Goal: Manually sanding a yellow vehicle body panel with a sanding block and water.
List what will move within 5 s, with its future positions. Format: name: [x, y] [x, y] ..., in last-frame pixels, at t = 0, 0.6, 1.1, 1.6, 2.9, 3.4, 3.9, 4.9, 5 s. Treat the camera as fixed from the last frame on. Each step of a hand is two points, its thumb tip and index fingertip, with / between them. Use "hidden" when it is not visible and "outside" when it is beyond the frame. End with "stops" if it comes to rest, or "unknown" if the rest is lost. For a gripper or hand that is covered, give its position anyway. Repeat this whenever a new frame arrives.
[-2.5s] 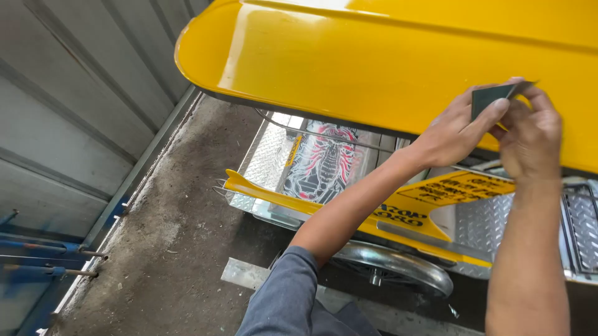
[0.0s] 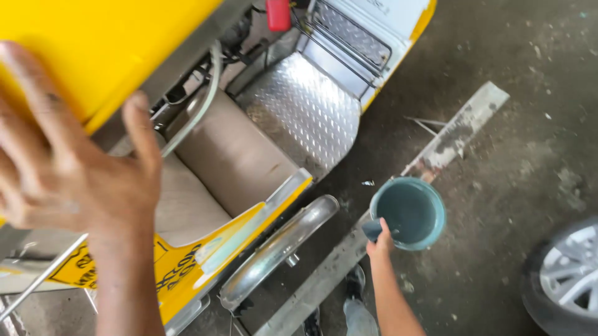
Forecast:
dark teal sandpaper sanding block: [373, 230] hidden hidden [146, 70] hidden hidden [267, 20] [146, 3] [64, 126]
left hand: [121, 118]/[19, 77] outside outside outside unknown

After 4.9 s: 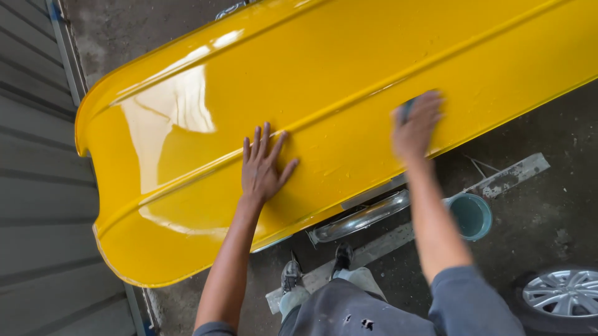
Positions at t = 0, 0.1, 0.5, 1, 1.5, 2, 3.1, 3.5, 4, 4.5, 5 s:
dark teal sandpaper sanding block: [414, 109] [344, 152] [330, 141] [328, 137] [363, 122] [409, 115] [340, 166] [357, 167] [383, 158] [413, 141] [419, 133]
left hand: [297, 159]/[283, 130] [293, 144]/[274, 116] [295, 138]/[267, 111] [294, 133]/[267, 109] [293, 136]/[265, 111] [294, 138]/[266, 114] [291, 137]/[262, 113] [290, 141]/[263, 117] stops
right hand: [388, 114]/[417, 93] [347, 145]/[369, 118] [334, 130]/[361, 109] [326, 130]/[350, 106] [351, 117]/[381, 97] [382, 115]/[414, 104] [334, 160]/[369, 146] [345, 165]/[372, 149] [369, 160]/[404, 151] [385, 147]/[420, 141] [401, 139]/[434, 130]

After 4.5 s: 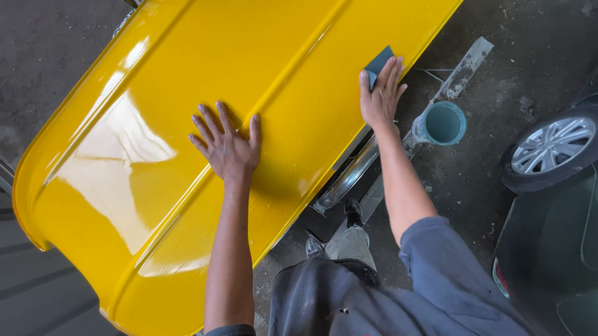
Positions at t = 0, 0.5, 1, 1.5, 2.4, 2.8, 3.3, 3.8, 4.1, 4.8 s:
dark teal sandpaper sanding block: [379, 67] [383, 58] [355, 91] [377, 69] [362, 75] [368, 68] [331, 110] [345, 100] [329, 120] [381, 59]
right hand: [353, 85]/[386, 65] [367, 71]/[397, 48] [340, 101]/[371, 75] [357, 83]/[390, 65] [340, 90]/[374, 68] [343, 83]/[376, 62] [324, 108]/[354, 82] [336, 103]/[366, 79] [315, 134]/[343, 106] [353, 77]/[386, 59]

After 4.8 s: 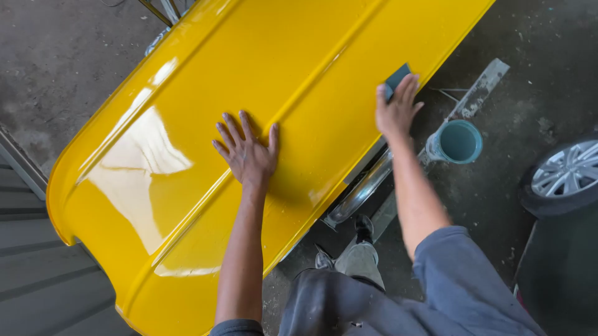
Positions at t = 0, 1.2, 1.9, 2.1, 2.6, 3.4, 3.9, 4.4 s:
dark teal sandpaper sanding block: [397, 81] [381, 93] [321, 153] [358, 93] [345, 75] [345, 62] [302, 115] [303, 115]
left hand: [275, 127]/[240, 112] [276, 126]/[240, 111] [277, 123]/[241, 107] [278, 124]/[243, 107] [279, 122]/[244, 106] [266, 119]/[244, 105] stops
right hand: [370, 97]/[402, 81] [366, 104]/[393, 79] [320, 155]/[341, 123] [341, 118]/[357, 85] [323, 102]/[342, 71] [324, 86]/[343, 55] [300, 114]/[320, 82] [299, 124]/[311, 89]

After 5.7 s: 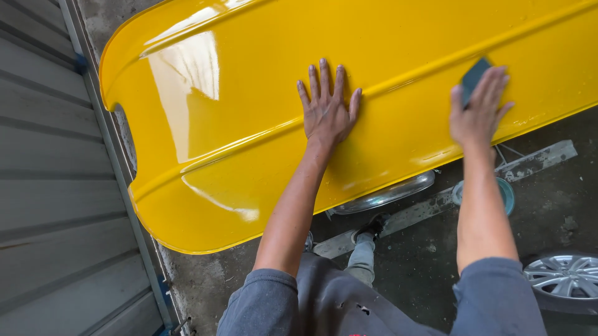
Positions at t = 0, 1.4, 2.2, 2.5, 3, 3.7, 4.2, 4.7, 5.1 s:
dark teal sandpaper sanding block: [476, 80] [453, 109] [507, 107] [470, 123] [492, 113] [417, 146] [439, 129] [471, 97] [522, 97]
left hand: [358, 93]/[338, 67] [354, 95]/[333, 70] [354, 95]/[332, 71] [354, 95]/[333, 70] [352, 97]/[332, 72] [351, 96]/[330, 72] [350, 97]/[328, 73] [348, 96]/[327, 72] [413, 118]/[398, 92]
right hand: [439, 95]/[477, 74] [425, 119]/[463, 107] [475, 108]/[512, 106] [453, 120]/[492, 118] [460, 115]/[497, 113] [411, 146]/[450, 134] [430, 131]/[467, 110] [452, 108]/[484, 82] [543, 87]/[530, 82]

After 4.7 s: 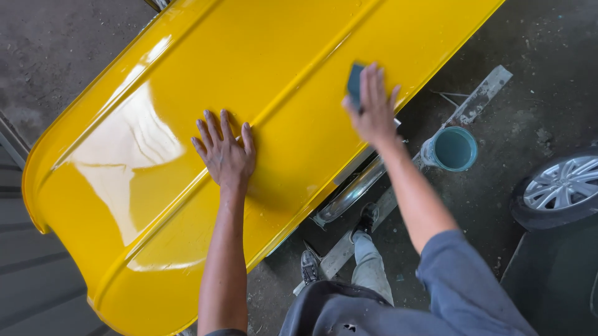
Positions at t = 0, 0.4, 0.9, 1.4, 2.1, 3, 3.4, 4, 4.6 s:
dark teal sandpaper sanding block: [357, 86] [383, 75] [310, 151] [328, 174] [351, 112] [318, 143] [324, 139] [316, 165] [334, 132]
left hand: [246, 126]/[220, 112] [301, 127]/[278, 110] [320, 165]/[317, 130] [340, 183]/[343, 149] [370, 118]/[356, 87] [335, 148]/[323, 116] [345, 146]/[329, 116] [343, 160]/[324, 128] [362, 136]/[337, 107]
right hand: [344, 102]/[363, 69] [393, 62]/[385, 61] [419, 19]/[424, 13] [432, 21]/[442, 1] [431, 26]/[442, 6] [434, 29]/[444, 7] [430, 30]/[438, 9] [431, 33]/[437, 11] [434, 34]/[441, 10]

